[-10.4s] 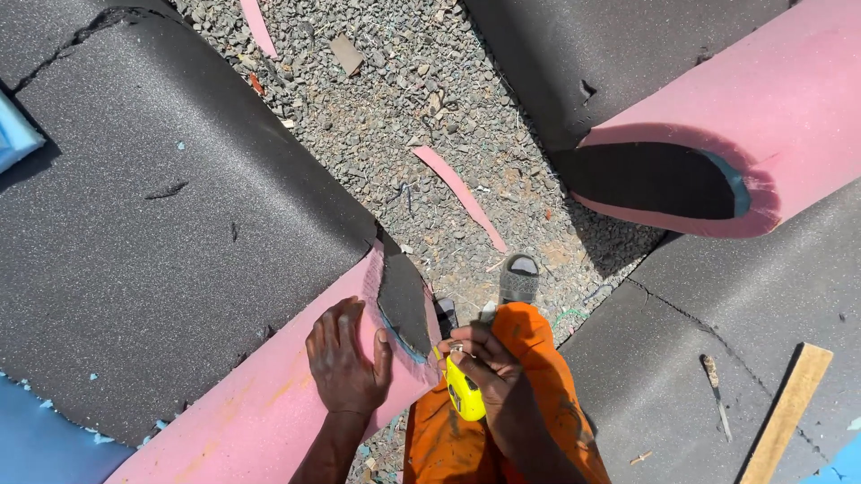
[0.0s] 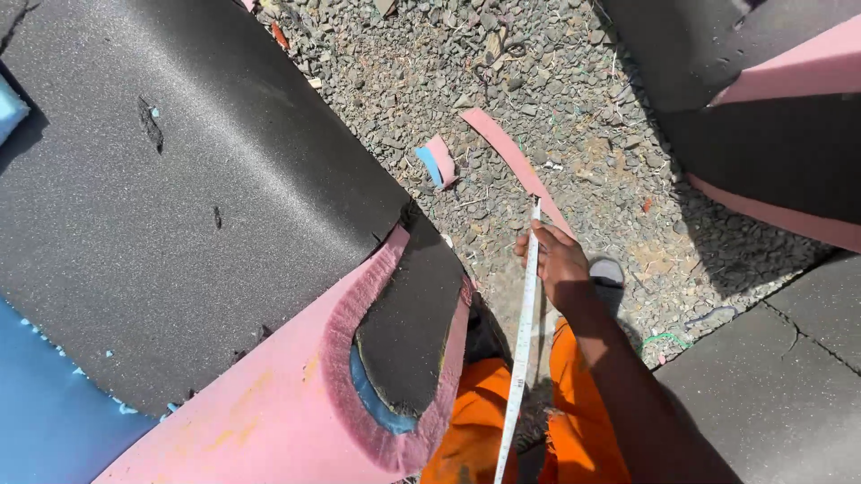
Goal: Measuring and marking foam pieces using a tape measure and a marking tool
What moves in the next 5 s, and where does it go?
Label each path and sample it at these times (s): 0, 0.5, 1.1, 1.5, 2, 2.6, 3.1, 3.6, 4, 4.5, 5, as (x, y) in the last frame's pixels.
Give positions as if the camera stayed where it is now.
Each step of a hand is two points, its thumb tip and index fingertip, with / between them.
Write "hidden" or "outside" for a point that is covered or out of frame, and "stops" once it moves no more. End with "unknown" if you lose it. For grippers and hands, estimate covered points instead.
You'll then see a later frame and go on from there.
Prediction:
yellow tape measure: (518, 376) (530, 401) (538, 414) (482, 384) (474, 357) (478, 361) (493, 379) stops
right hand: (536, 221)/(532, 229) (518, 373)/(509, 380) (516, 372)/(507, 359) (456, 344)/(455, 338) (445, 328)/(442, 320) (452, 337)/(451, 330) (464, 351)/(468, 347) (467, 363)/(462, 352) stops

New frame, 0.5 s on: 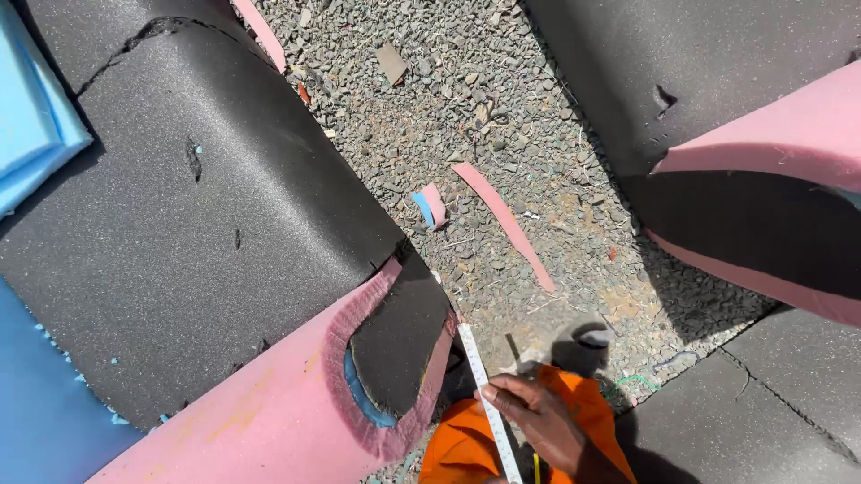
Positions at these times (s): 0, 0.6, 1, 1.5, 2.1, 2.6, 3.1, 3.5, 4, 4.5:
yellow tape measure: (494, 417) (506, 438) (456, 408) (451, 385) (454, 388) (467, 407) stops
right hand: (484, 390)/(477, 398) (486, 397)/(481, 387) (434, 369)/(434, 365) (426, 356)/(424, 350) (430, 362)/(430, 356) (442, 378)/(446, 376) (444, 390)/(440, 380) stops

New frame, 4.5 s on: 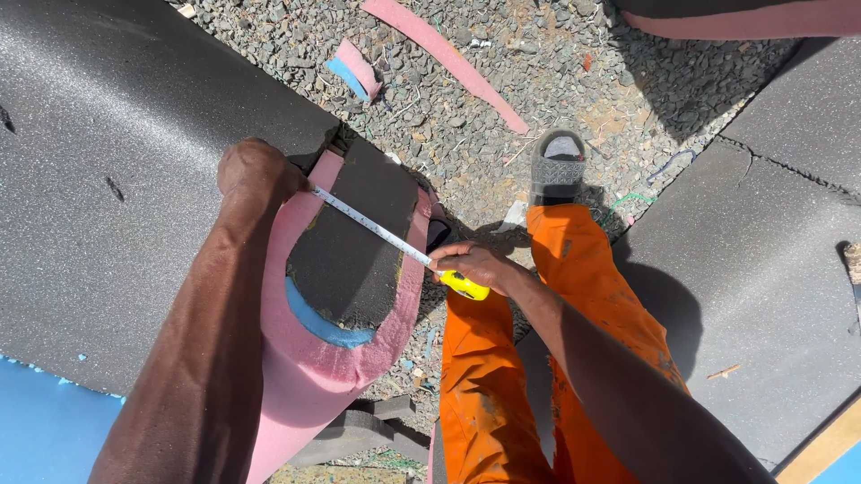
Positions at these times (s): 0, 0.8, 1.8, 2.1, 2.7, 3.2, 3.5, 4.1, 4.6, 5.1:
yellow tape measure: (464, 285) (480, 276) (530, 419) (510, 401) (426, 398) (333, 344) (325, 362) (295, 347) (271, 334) (524, 352)
left hand: (288, 175)/(275, 183) (272, 129)/(271, 156) (454, 295)/(451, 292) (502, 344)/(515, 343) (461, 412)/(444, 388) (383, 364)/(351, 311) (361, 363)/(351, 340) (303, 338)/(329, 325) (267, 319)/(309, 315) unknown
right hand: (432, 269)/(427, 262) (444, 251)/(445, 244) (546, 316)/(499, 336) (525, 336)/(510, 313) (534, 412)/(502, 385) unknown

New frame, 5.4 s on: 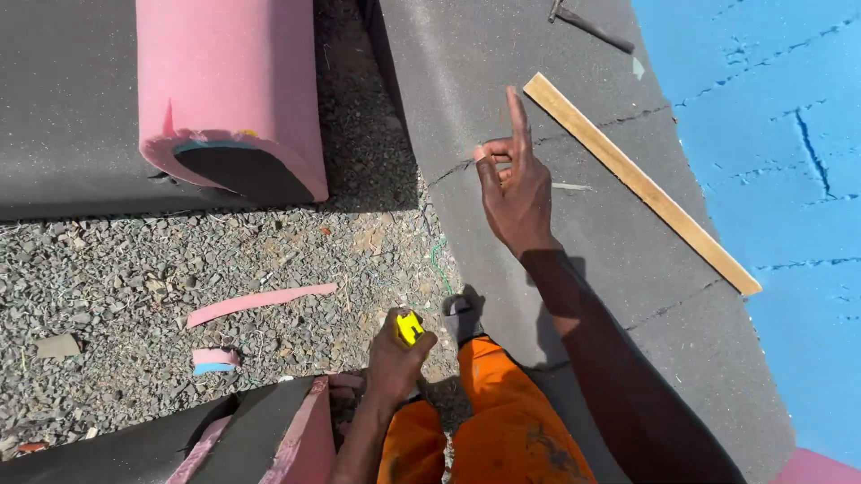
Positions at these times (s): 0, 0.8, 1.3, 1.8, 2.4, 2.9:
yellow tape measure: (409, 327) (518, 408) (507, 465) (457, 465) (362, 383) (391, 347)
knife with worn handle: (565, 187) (565, 187) (565, 187) (565, 187) (521, 173) (507, 178)
left hand: (429, 337)/(402, 312) (516, 431)/(523, 407) outside/(497, 464) (481, 476)/(464, 467) (358, 375)/(363, 373) (410, 344)/(402, 346)
right hand: (477, 150)/(508, 97) outside outside (544, 412)/(546, 423) (487, 187)/(484, 163) (478, 200)/(489, 202)

